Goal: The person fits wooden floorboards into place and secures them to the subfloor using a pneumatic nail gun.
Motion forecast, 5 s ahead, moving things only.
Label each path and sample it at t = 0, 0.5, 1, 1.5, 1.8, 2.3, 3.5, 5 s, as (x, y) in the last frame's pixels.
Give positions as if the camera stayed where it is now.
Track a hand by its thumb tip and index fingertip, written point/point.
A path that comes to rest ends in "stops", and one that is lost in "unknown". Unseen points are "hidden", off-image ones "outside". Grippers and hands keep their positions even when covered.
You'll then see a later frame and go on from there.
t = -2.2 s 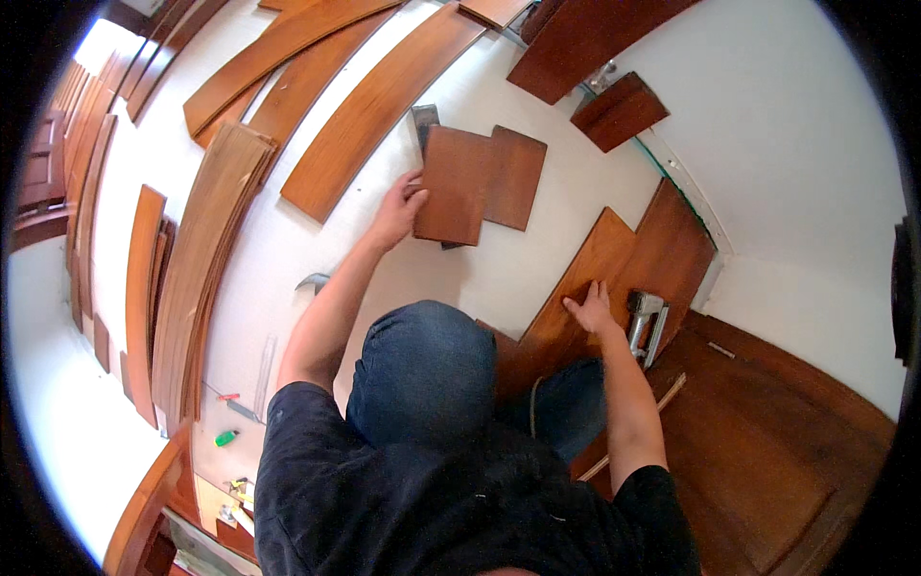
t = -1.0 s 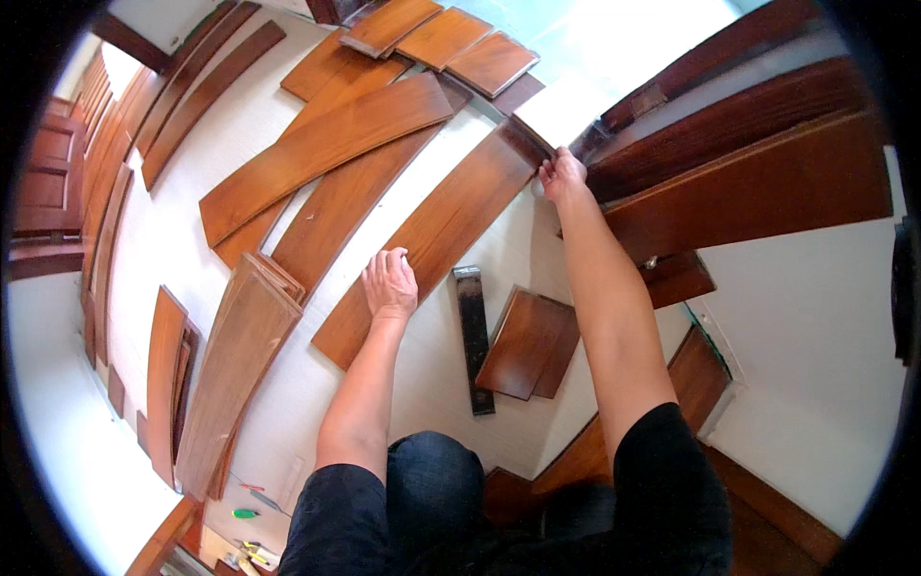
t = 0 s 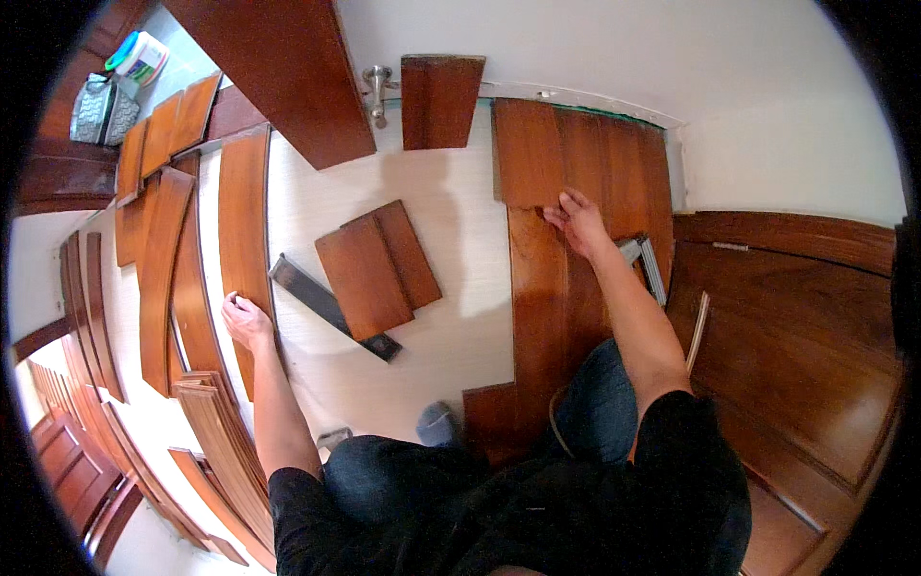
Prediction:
right hand: (561, 197)/(561, 192) (565, 214)/(575, 197) (569, 258)/(572, 232) (570, 249)/(571, 227) (574, 246)/(574, 223) (573, 245)/(574, 222) (575, 242)/(576, 220) (180, 243)/(159, 230)

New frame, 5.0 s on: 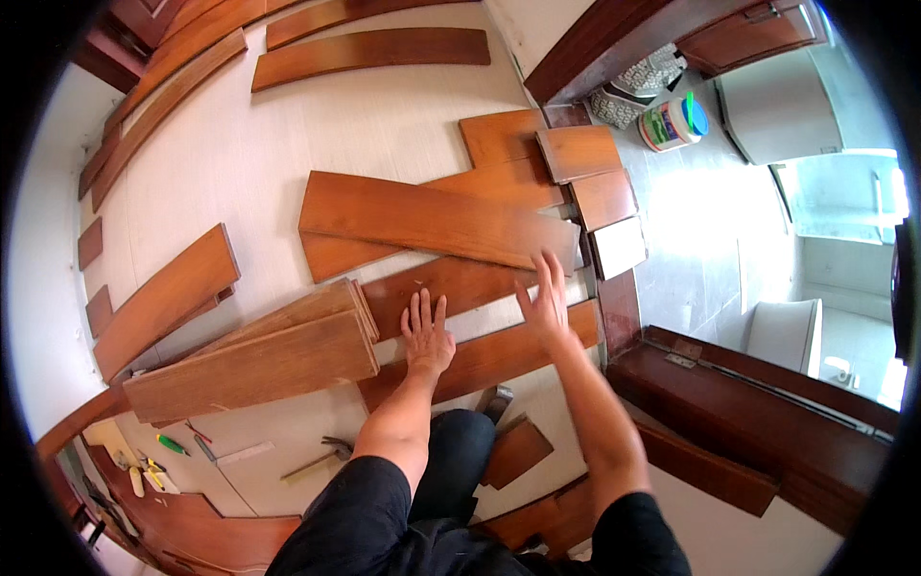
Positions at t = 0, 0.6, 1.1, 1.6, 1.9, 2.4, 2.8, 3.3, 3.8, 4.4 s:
left hand: (446, 332)/(440, 297) (441, 341)/(437, 308) (438, 340)/(434, 306) (437, 342)/(433, 308) (436, 342)/(433, 308) (432, 338)/(430, 305) (428, 332)/(427, 297) (428, 326)/(428, 291) stops
right hand: (520, 283)/(535, 254) (478, 149)/(476, 122) (431, 139)/(439, 116) (450, 129)/(462, 103) (451, 131)/(462, 104) (442, 167)/(459, 142) (514, 374)/(530, 354) (516, 444)/(534, 434) stops

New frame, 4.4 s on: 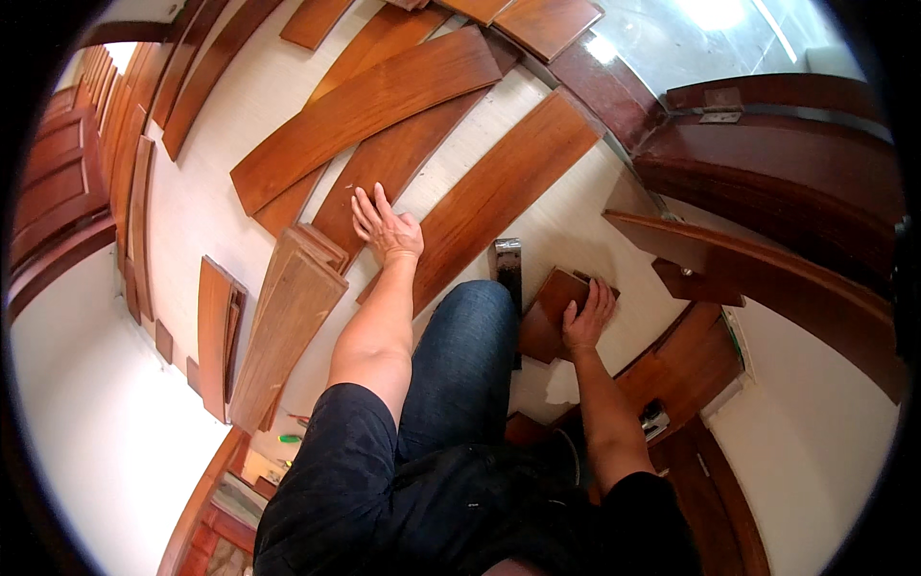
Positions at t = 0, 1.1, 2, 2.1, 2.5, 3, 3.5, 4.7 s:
short reddish-brown floorboard offcut: (551, 315) (551, 315) (551, 315) (551, 315) (551, 315) (548, 309) (604, 345) (676, 304)
short dark-streaked floorboard offcut: (696, 285) (696, 285) (696, 285) (696, 285) (696, 285) (696, 285) (696, 285) (706, 364)
left hand: (398, 212)/(375, 184) (387, 195)/(366, 172) (422, 375)/(418, 355) (423, 376)/(419, 356) (456, 365)/(458, 344) (543, 283)/(533, 252) (601, 324)/(597, 300) (648, 282)/(660, 254)
right hand: (574, 299)/(593, 279) (569, 294)/(591, 274) (616, 422)/(621, 414) (615, 422)/(621, 414) (618, 423)/(619, 416) (622, 426)/(626, 421) (692, 304)/(705, 295) (671, 314)/(692, 301)

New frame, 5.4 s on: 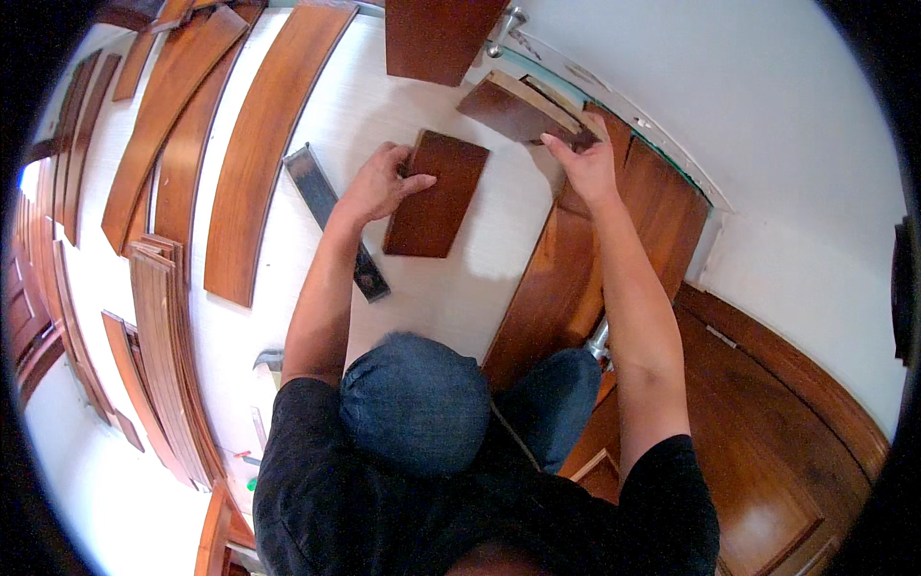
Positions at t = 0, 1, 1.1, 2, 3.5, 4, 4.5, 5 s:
short reddish-brown floorboard offcut: (518, 112) (534, 104) (536, 103) (541, 110) (538, 214) (603, 250) (610, 206) (588, 179)
short dark brown floorboard offcut: (436, 194) (517, 116) (519, 116) (524, 116) (361, 166) (360, 145) stops
longer orange-brown floorboard piece: (612, 147) (612, 147) (612, 147) (612, 147) (612, 147) (612, 147) (501, 151) (481, 117)
short dark-streaked floorboard offcut: (554, 104) (553, 100) (555, 100) (566, 113) (462, 217) stops
left hand: (428, 181)/(415, 161) (501, 123)/(489, 73) (502, 122)/(492, 75) (499, 127)/(491, 89) (342, 134)/(329, 126) (571, 171)/(551, 143) (469, 153)/(458, 138) (583, 178)/(572, 175)
right hand: (543, 139)/(567, 117) (551, 145)/(565, 118) (551, 146)/(566, 118) (552, 145)/(556, 126) (566, 231)/(553, 228) (623, 273)/(612, 263) (635, 221)/(624, 218) (616, 190)/(605, 191)

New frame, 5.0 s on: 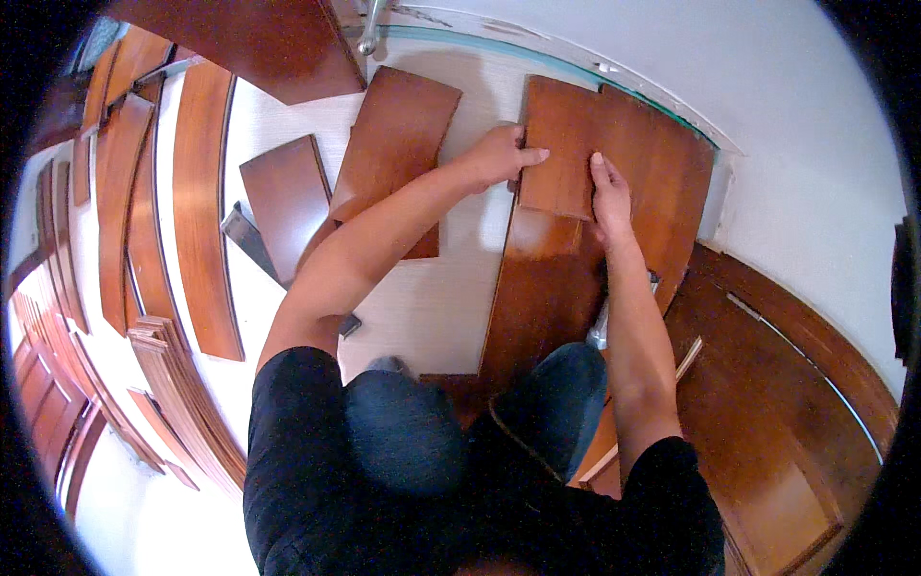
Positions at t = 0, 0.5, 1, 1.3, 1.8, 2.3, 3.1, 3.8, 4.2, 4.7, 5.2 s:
short reddish-brown floorboard offcut: (560, 148) (562, 127) (577, 118) (569, 135) (556, 124) (556, 128) (558, 128) (563, 126) (562, 128) (564, 128) (559, 122)
left hand: (547, 153)/(538, 149) (544, 139)/(535, 122) (562, 162)/(549, 151) (558, 160)/(546, 147) (535, 158)/(515, 159) (524, 157)/(488, 152) (531, 153)/(496, 148) (530, 148)/(494, 151) (528, 150)/(494, 150) (537, 155)/(504, 153) (536, 145)/(510, 146)
right hand: (596, 154)/(587, 155) (612, 162)/(619, 158) (623, 169)/(630, 164) (616, 159)/(628, 161) (612, 163)/(622, 157) (607, 163)/(617, 157) (609, 166)/(619, 158) (609, 169)/(615, 159) (609, 170)/(616, 159) stops

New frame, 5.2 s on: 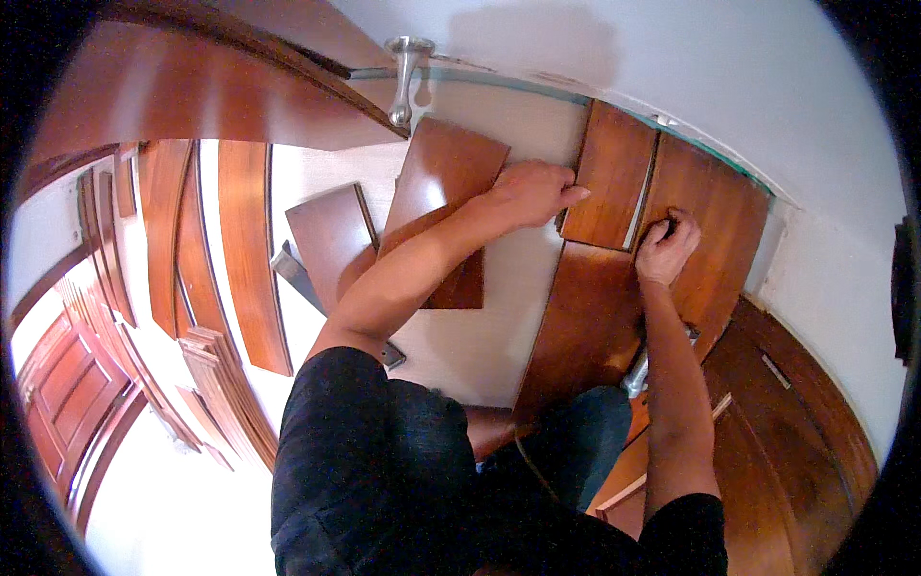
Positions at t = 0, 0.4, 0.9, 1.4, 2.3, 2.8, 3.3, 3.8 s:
short reddish-brown floorboard offcut: (610, 176) (610, 181) (463, 341) (375, 351) stops
longer orange-brown floorboard piece: (439, 180) (439, 180) (439, 180) (439, 180) (436, 203) (589, 190) (590, 178) (595, 178)
left hand: (586, 197)/(559, 192) (599, 213)/(578, 188) (440, 359)/(446, 321) (364, 364)/(365, 338) (414, 232)/(397, 200) (565, 208)/(558, 193) (571, 197)/(560, 182) (577, 201)/(558, 193)
right hand: (666, 221)/(675, 211) (667, 217)/(674, 207) (669, 208)/(682, 195) (631, 244)/(654, 227) (624, 266)/(647, 246) (617, 267)/(644, 246) stops

